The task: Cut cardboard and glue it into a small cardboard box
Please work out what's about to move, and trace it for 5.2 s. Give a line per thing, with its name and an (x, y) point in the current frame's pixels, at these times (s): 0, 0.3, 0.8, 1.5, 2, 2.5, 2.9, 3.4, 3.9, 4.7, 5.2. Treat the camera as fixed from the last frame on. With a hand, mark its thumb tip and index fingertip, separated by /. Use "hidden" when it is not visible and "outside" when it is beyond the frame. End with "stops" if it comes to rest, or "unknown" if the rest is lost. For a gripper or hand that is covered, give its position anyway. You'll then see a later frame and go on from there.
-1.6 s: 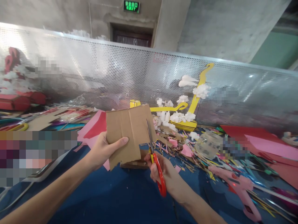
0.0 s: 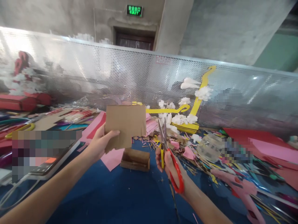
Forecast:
red and yellow scissors: (167, 154) (162, 156) (156, 157) (157, 159) (154, 153) (153, 154) (155, 153) (155, 152) (155, 153) (147, 155) (151, 159)
brown cardboard sheet: (125, 125) (124, 122) (131, 130) (134, 131) (131, 129) (134, 133) (134, 130) stops
left hand: (121, 131)/(118, 126) (120, 127)/(116, 121) (127, 132)/(124, 125) (129, 134)/(126, 123) (127, 133)/(124, 122) (130, 136)/(125, 123) (128, 136)/(124, 122) (129, 136)/(124, 122) (128, 136)/(124, 122) (128, 133)/(122, 121) (128, 133)/(124, 124)
right hand: (166, 152)/(158, 158) (158, 156)/(151, 160) (150, 163)/(147, 162) (146, 166)/(150, 164) (151, 162)/(148, 155) (152, 184)/(150, 143) (148, 181)/(147, 149) (153, 180)/(149, 154) (151, 182)/(149, 159) (149, 158)/(147, 156) (142, 167)/(147, 166)

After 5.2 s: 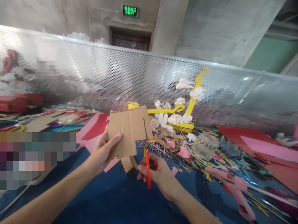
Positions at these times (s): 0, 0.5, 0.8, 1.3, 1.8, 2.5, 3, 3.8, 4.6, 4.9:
red and yellow scissors: (147, 159) (150, 161) (158, 154) (169, 151) (170, 153) (163, 152) (151, 160) (150, 163) (148, 162) (148, 161)
brown cardboard sheet: (129, 130) (115, 118) (120, 121) (130, 142) (139, 146) (134, 132) (121, 121) (125, 124) stops
left hand: (123, 134)/(120, 124) (112, 128)/(109, 121) (113, 129)/(111, 124) (121, 139)/(121, 140) (115, 129)/(122, 127) (125, 139)/(124, 129) (116, 127)/(114, 118) (118, 130)/(118, 120) stops
right hand: (137, 167)/(143, 166) (143, 163)/(149, 164) (153, 150)/(152, 155) (160, 148)/(157, 154) (156, 157)/(155, 152) (148, 152)/(151, 152) (141, 168)/(141, 162) (139, 171)/(143, 166) (137, 173)/(144, 170) (136, 173)/(141, 167)

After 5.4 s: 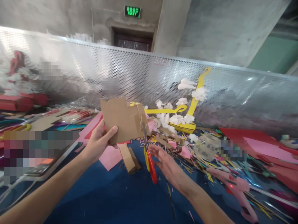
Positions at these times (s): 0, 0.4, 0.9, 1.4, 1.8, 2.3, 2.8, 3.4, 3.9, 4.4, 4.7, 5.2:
red and yellow scissors: (149, 156) (149, 154) (151, 154) (152, 153) (151, 154) (148, 158) (150, 159) (156, 161) (155, 161) (155, 161) (154, 158) (169, 146)
brown cardboard sheet: (124, 121) (126, 122) (125, 120) (126, 121) (126, 122) (123, 122) (126, 123) (133, 130) (134, 131) (133, 131) (129, 128) (117, 132)
left hand: (119, 127)/(117, 118) (119, 128)/(118, 118) (118, 128)/(118, 116) (119, 128)/(117, 115) (119, 128)/(119, 118) (119, 128)/(118, 119) (119, 129)/(119, 121) (125, 136)/(126, 124) (126, 136)/(126, 126) (126, 136)/(126, 126) (123, 132)/(122, 123) (113, 128)/(117, 121)
right hand: (156, 154)/(149, 148) (143, 173)/(144, 149) (152, 177)/(146, 156) (150, 176)/(147, 160) (148, 177)/(146, 162) (150, 153)/(147, 157) (141, 173)/(145, 169) (145, 164)/(145, 160) (144, 172)/(147, 164) (142, 172)/(146, 164) (144, 169)/(146, 164) (163, 144)/(159, 149)

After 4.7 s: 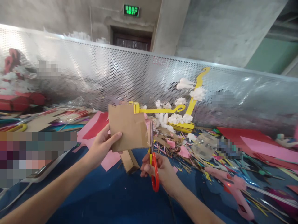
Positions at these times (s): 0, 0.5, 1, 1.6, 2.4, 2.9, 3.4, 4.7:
red and yellow scissors: (153, 158) (167, 146) (169, 145) (171, 144) (155, 161) (152, 163) (152, 164) (157, 156)
brown cardboard sheet: (128, 128) (115, 132) stops
narrow cardboard strip: hidden (149, 147) (150, 148) (158, 139) (125, 140) (132, 148) (133, 152) (124, 148)
left hand: (121, 132)/(121, 123) (111, 128)/(115, 120) (148, 144)/(149, 147) (149, 139)/(151, 140) (130, 141)/(128, 148) (134, 151)/(138, 155) (135, 152)/(138, 158) (131, 141)/(128, 141)
right hand: (142, 169)/(145, 164) (162, 144)/(158, 149) (163, 142)/(161, 148) (166, 140)/(164, 149) (146, 165)/(156, 162) (144, 171)/(151, 164) (143, 173)/(154, 169) (154, 150)/(149, 160)

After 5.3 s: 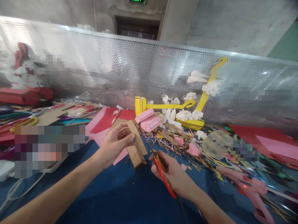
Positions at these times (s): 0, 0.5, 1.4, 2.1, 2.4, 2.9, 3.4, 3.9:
red and yellow scissors: (159, 165) (156, 158) (157, 158) (156, 157) (156, 157) (156, 160) stops
narrow cardboard strip: (137, 138) (142, 141) (141, 142) (140, 141) (141, 145) (140, 146) (141, 147) (143, 150)
left hand: (137, 134)/(134, 128) (141, 142)/(137, 139) (144, 145)/(141, 141) (142, 145)/(141, 140) (145, 150)/(141, 146) (144, 152)/(141, 147) (144, 150)/(140, 146) (143, 147)/(141, 146)
right hand: (148, 167)/(151, 163) (150, 165)/(157, 161) (149, 169)/(158, 165) (148, 169)/(156, 155) (149, 169)/(155, 156) (148, 170)/(160, 168) (146, 172)/(157, 165) (147, 174)/(151, 161)

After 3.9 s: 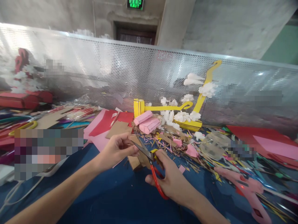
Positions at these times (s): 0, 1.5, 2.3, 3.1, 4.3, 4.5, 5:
red and yellow scissors: (152, 162) (152, 163) (150, 162) (151, 162) (162, 158) (162, 158) (158, 159)
narrow cardboard strip: (141, 152) (141, 155) (140, 154) (140, 154) (135, 143) (134, 143) (129, 131)
left hand: (141, 149)/(139, 148) (143, 153)/(141, 153) (141, 153)/(141, 152) (141, 150)/(141, 150) (136, 140)/(133, 130) (135, 139)/(136, 133) (131, 131)/(128, 138)
right hand: (145, 176)/(149, 163) (145, 175)/(149, 163) (142, 180)/(149, 169) (144, 178)/(149, 172) (153, 154)/(156, 153) (153, 154)/(156, 153) (148, 161)/(151, 157)

